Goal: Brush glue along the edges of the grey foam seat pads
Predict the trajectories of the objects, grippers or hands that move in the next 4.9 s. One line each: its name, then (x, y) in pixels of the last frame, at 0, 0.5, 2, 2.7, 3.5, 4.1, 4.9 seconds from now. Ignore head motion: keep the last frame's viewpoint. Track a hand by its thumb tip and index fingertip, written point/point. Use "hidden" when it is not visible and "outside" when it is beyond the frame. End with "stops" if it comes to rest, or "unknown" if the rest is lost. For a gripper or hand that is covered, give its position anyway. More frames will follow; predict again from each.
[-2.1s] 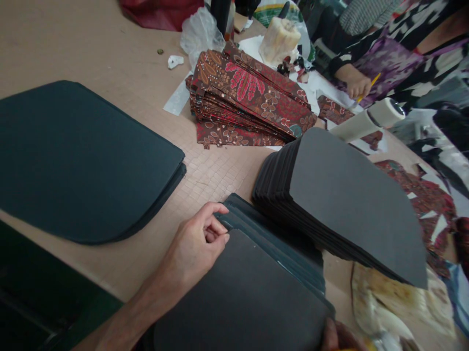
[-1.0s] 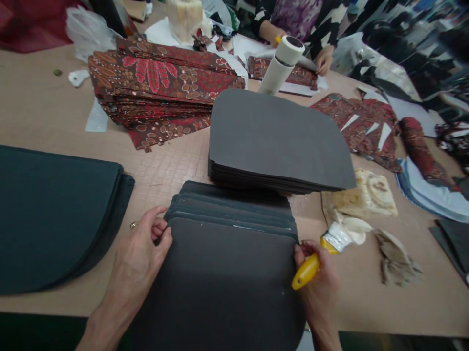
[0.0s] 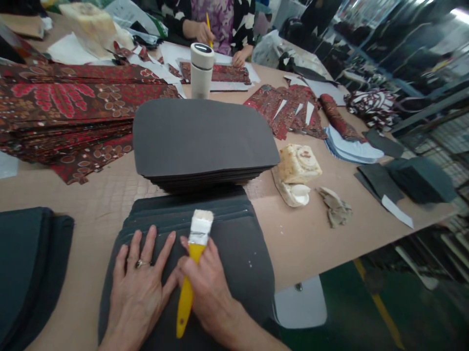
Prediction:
stack of grey foam seat pads: (192, 283) (198, 281) (200, 290) (196, 286) (200, 288) (198, 276) hidden
yellow-handled glue brush: (192, 268) (261, 234) (246, 255) (251, 249) (246, 252) (233, 278) (304, 235)
left hand: (173, 263)/(174, 235) (176, 261)/(173, 233) (170, 264)/(159, 238) (177, 258)/(167, 232) (164, 281)/(154, 252) (207, 300)/(202, 264) unknown
right hand: (185, 265)/(184, 266) (246, 230)/(249, 218) (230, 241)/(232, 235) (233, 236)/(233, 229) (229, 237)/(228, 233) (214, 274)/(214, 267) unknown

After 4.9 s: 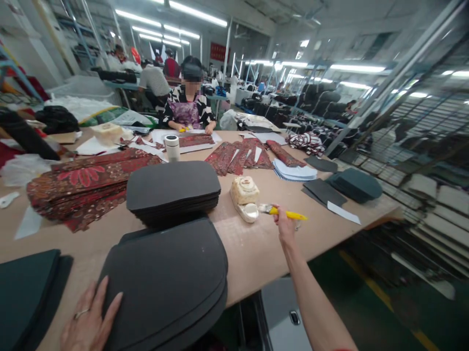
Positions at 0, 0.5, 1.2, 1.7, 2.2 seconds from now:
yellow-handled glue brush: (240, 235) (265, 219) (262, 224) stops

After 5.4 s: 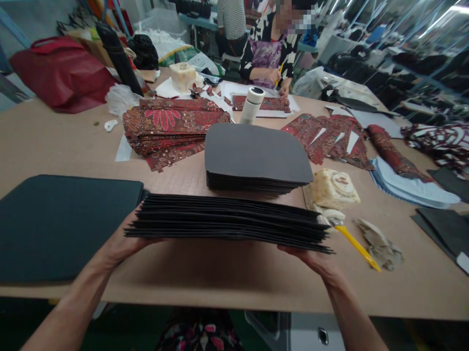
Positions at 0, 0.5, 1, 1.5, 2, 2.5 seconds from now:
stack of grey foam seat pads: (229, 220) (230, 213) (227, 239) (228, 249) (224, 242) (224, 243)
left hand: (170, 227)/(166, 211) (166, 228)/(160, 199) (195, 223)/(194, 214) (184, 306)/(186, 306) (230, 305)/(234, 321) (231, 305)/(233, 317)
right hand: (282, 243)/(281, 225) (288, 231)/(296, 206) (270, 228)/(266, 225) (248, 296)/(244, 264) (236, 206)/(240, 199) (234, 221)/(237, 206)

